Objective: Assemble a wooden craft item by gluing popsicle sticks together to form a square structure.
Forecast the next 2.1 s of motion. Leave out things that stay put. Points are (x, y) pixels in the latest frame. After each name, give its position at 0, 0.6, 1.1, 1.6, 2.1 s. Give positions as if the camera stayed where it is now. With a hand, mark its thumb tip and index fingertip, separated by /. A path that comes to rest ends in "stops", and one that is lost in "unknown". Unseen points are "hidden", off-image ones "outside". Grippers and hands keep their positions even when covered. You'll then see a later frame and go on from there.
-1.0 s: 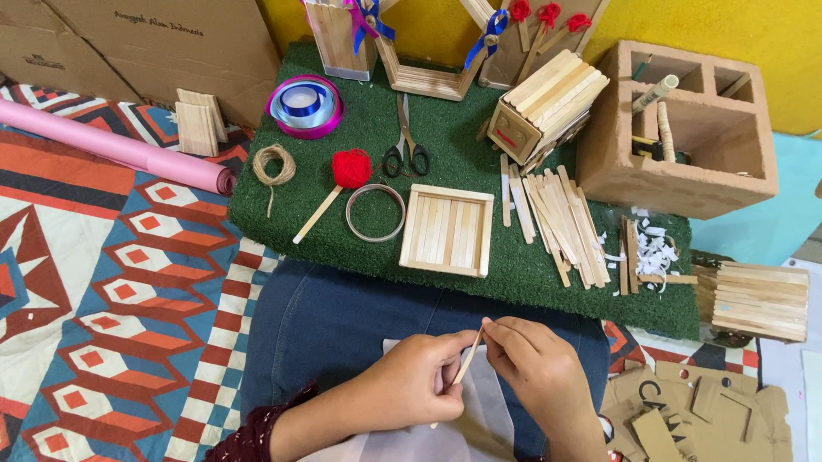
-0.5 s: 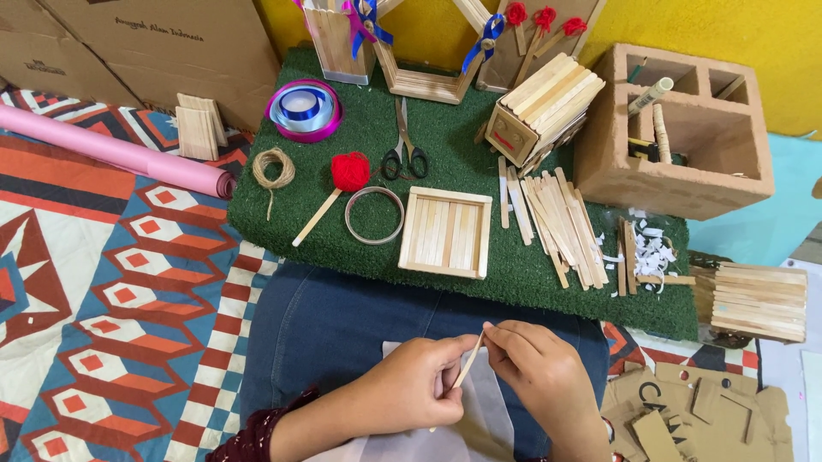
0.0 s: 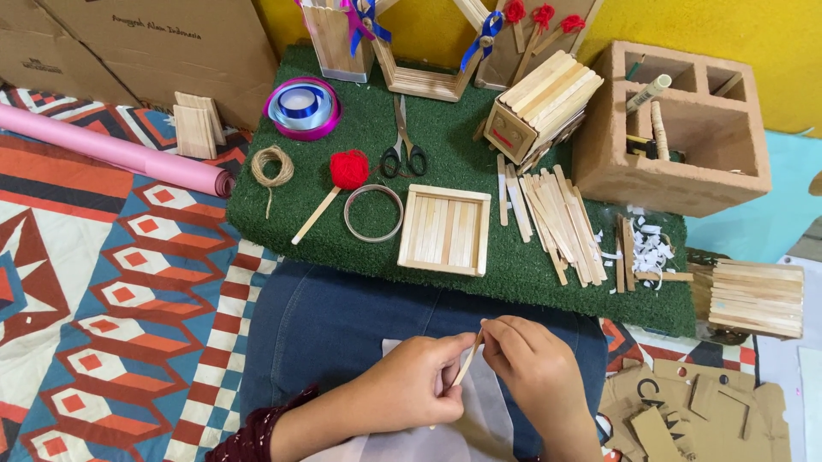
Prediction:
left hand: (456, 394)/(471, 373) (456, 396)/(486, 362) (457, 392)/(494, 349) (455, 394)/(485, 357) (451, 391)/(488, 340)

